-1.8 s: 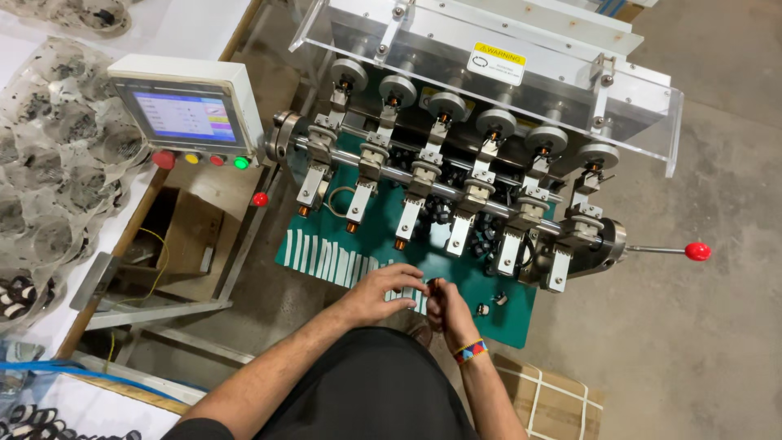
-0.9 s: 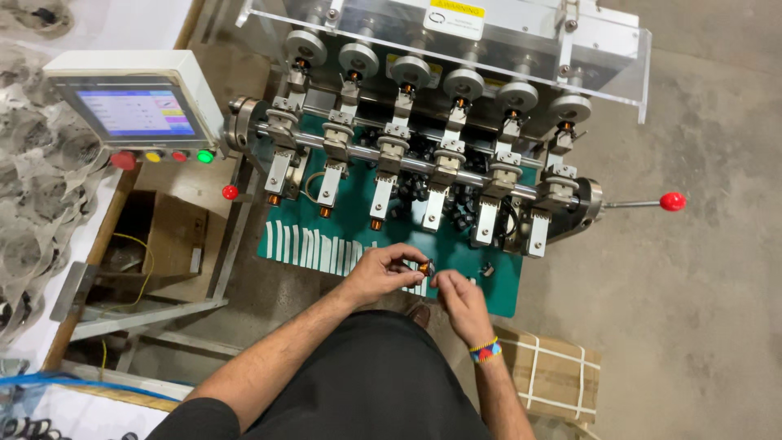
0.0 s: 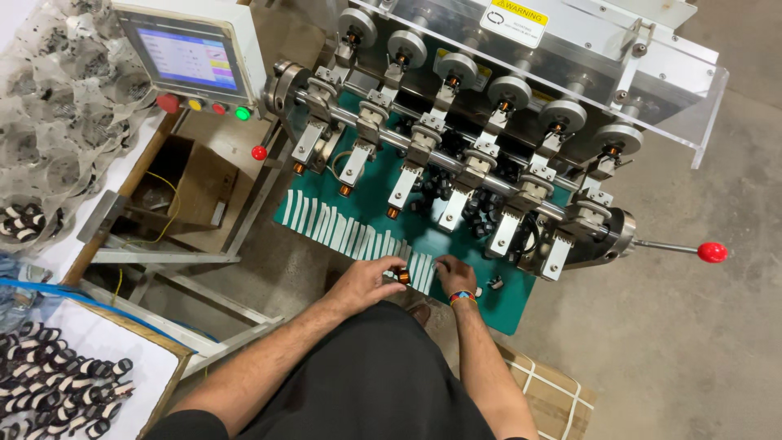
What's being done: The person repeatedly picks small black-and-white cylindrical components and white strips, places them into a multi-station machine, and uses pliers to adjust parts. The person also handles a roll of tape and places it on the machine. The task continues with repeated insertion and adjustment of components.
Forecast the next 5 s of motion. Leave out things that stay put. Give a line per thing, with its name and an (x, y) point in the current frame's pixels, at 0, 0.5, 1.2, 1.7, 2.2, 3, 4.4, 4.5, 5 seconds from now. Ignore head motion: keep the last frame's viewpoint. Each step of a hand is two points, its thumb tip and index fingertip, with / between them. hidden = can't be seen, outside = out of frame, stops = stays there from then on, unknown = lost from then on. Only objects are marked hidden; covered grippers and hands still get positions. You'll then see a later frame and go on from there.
small copper-wound black bobbin: (401, 276) (413, 270) (418, 279) (422, 282) (421, 303) (453, 282) stops
small copper-wound black bobbin: (392, 211) (392, 211) (392, 211) (392, 211) (392, 211) (392, 211) (392, 248) (401, 251) (377, 258)
white tape strip: (430, 277) (414, 280) (415, 279) (427, 285) (422, 305) hidden hidden hidden hidden
left hand: (402, 289)/(403, 266) (409, 287)/(425, 258) (407, 273)/(418, 275) (419, 294)/(439, 252) (421, 305)/(423, 285) (384, 252)/(395, 247) (397, 261)/(399, 246) (402, 262)/(402, 249) (385, 271)/(382, 251)
right hand: (433, 256)/(434, 251) (418, 276)/(424, 259) (427, 283)/(429, 281) (437, 280)/(438, 275) (420, 314)/(426, 299) (409, 239)/(412, 229) (388, 277)/(379, 288) (384, 276)/(377, 288) (425, 253)/(425, 251)

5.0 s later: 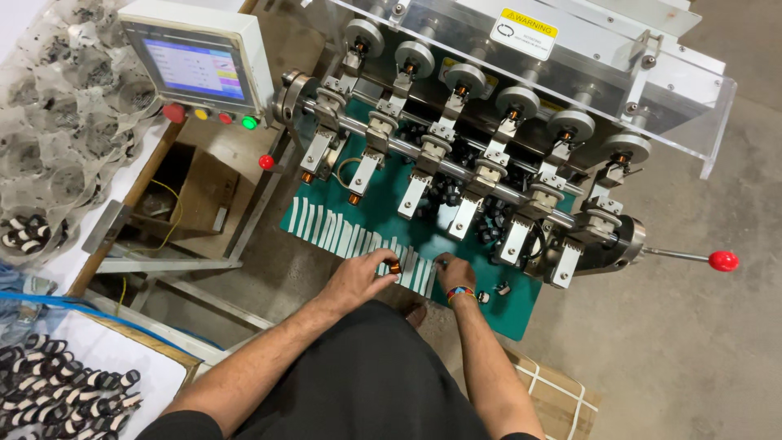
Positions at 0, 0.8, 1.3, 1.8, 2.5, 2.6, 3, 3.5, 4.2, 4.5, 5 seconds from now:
small copper-wound black bobbin: (392, 266) (404, 263) (401, 271) (400, 282) (453, 282) (458, 285) (482, 295) stops
small copper-wound black bobbin: (354, 198) (354, 198) (354, 198) (354, 198) (354, 198) (354, 198) (354, 198) (351, 207) (347, 219) (355, 232) (405, 264)
white tape strip: (431, 280) (410, 277) (401, 273) (404, 284) hidden hidden hidden hidden hidden hidden hidden
left hand: (396, 278)/(392, 258) (404, 276)/(411, 256) (392, 273)/(406, 274) (398, 295)/(419, 257) (366, 180)/(354, 161) (367, 177)/(359, 162) (369, 230)/(376, 222) (348, 241)/(351, 232) (350, 243)/(362, 228) (374, 249)/(386, 238) (408, 277)/(418, 259)
right hand: (433, 258)/(432, 255) (413, 295)/(411, 293) (411, 278)/(412, 272) (415, 281)/(418, 278) (451, 274)/(455, 275) (456, 271)/(459, 270) (409, 266)/(414, 254) (381, 208)/(368, 217) (384, 226)/(370, 246) (408, 242)/(380, 272) (433, 251)/(429, 253)

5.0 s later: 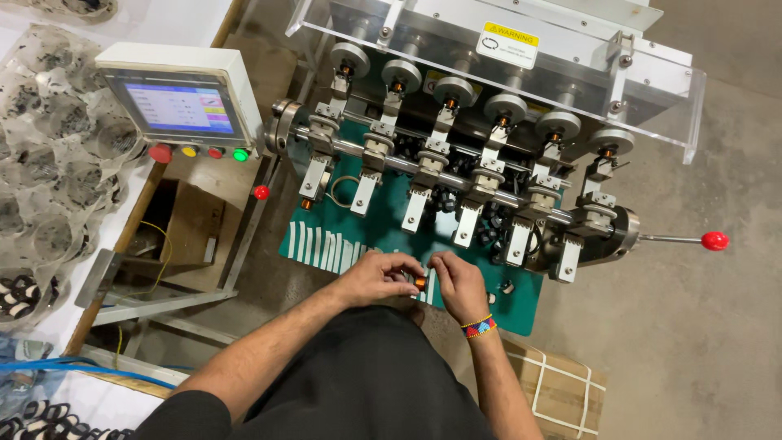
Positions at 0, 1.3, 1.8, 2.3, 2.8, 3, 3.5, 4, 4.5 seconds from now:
small copper-wound black bobbin: (419, 282) (366, 272) (381, 265) (397, 262) (420, 288) (422, 285) (423, 300) (452, 283) (454, 284)
white tape strip: hidden (430, 286) (388, 296) (407, 280) (422, 292) (417, 282) (418, 298) hidden hidden
left hand: (415, 291)/(422, 271) (372, 285)/(366, 266) (384, 283)/(393, 256) (397, 279)/(405, 256) (408, 292)/(420, 282) (417, 291)/(432, 269) (411, 306)/(423, 271) (316, 178)/(302, 164) (317, 248)/(324, 242)
right hand: (435, 262)/(431, 264) (433, 270)/(433, 260) (388, 285)/(393, 273) (403, 299)/(405, 297) (428, 288)/(428, 283) (438, 284)/(437, 276) (419, 310)/(418, 293) (441, 276)/(454, 267) (320, 217)/(322, 210)

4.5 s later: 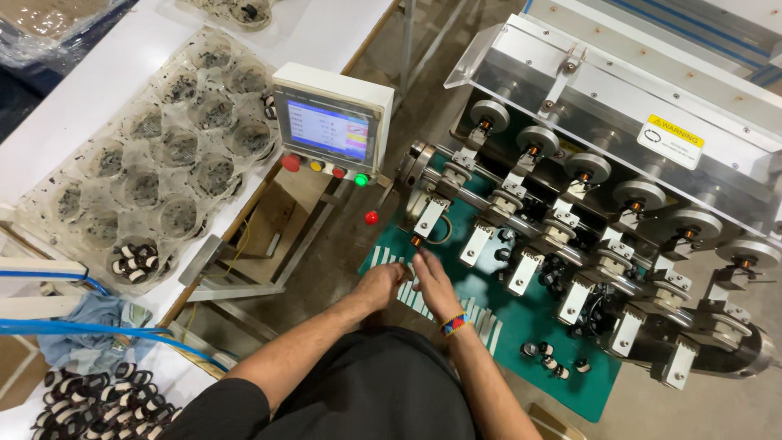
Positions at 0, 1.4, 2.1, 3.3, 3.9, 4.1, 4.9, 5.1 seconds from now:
small copper-wound black bobbin: (417, 241) (507, 325) (484, 339) (495, 329) (468, 330) (467, 333) (518, 373) (552, 377)
white tape strip: (495, 337) (495, 337) (491, 339) (492, 334) (467, 334) (463, 338) hidden hidden
left hand: (401, 281)/(407, 276) (495, 329)/(501, 311) (475, 346)/(473, 317) (478, 329)/(486, 323) (451, 337)/(488, 306) (452, 343)/(489, 308) (480, 335)/(477, 329) (503, 306)/(503, 273)
right hand: (418, 255)/(416, 246) (483, 347)/(472, 357) (494, 318)/(496, 309) (497, 349)/(498, 347) (482, 339)/(484, 328) (473, 337)/(474, 333) (505, 369)/(511, 366) (534, 373)/(546, 371)

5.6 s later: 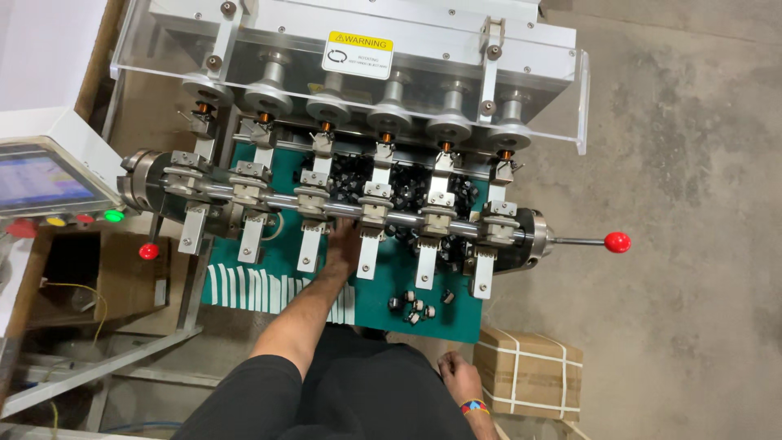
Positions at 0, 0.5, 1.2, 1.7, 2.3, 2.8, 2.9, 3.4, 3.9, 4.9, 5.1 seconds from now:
handful of black bobbins: hidden hidden (358, 304) (332, 311) (324, 271) (325, 265) (327, 265) (326, 326) (354, 320) (377, 331) (379, 329)
empty black bobbin: hidden hidden hidden (356, 286) (341, 334) (349, 336) (343, 333) (334, 324) (368, 312) (473, 301) (472, 300)
left hand: (364, 230)/(363, 210) (362, 242)/(360, 225) (355, 277)/(378, 281) (337, 278)/(361, 291) (338, 242)/(340, 251) (338, 233)/(357, 241) (338, 232)/(356, 235) (351, 304)/(357, 318) (374, 296)/(382, 308) (393, 299)/(396, 302) (393, 299)/(399, 304)
right hand: (438, 356)/(442, 356) (449, 372)/(449, 371) (423, 333)/(423, 330) (376, 283)/(375, 269) (370, 320)/(367, 318) (365, 334)/(371, 322) (361, 335)/(368, 321) (363, 324)/(366, 318) (391, 311)/(384, 300) (467, 294)/(457, 289) (467, 291)/(458, 288)

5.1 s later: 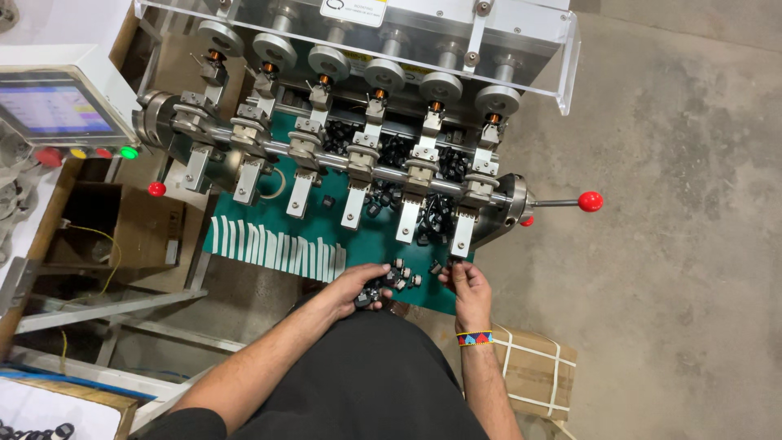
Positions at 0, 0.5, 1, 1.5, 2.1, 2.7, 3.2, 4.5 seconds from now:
handful of black bobbins: (369, 293) (384, 290) (359, 286) (337, 283) (356, 281) (317, 279) (315, 273) (290, 266)
empty black bobbin: hidden (403, 266) (404, 249) stops
empty black bobbin: hidden hidden hidden hidden (368, 272) (376, 239) (383, 239) (388, 241)
left hand: (385, 265)/(391, 272) (395, 256)/(402, 271) (371, 266)/(372, 260) (350, 258)/(359, 254) (368, 254)/(375, 255) (323, 252)/(334, 253) (327, 247)/(334, 261) (299, 246)/(301, 255)
right hand: (459, 265)/(451, 264) (407, 271)/(408, 260) (419, 253)/(408, 252) (431, 252)/(417, 252) (370, 280)/(369, 270) (376, 244)/(379, 242) (381, 241)/(382, 241) (344, 229)/(338, 230)

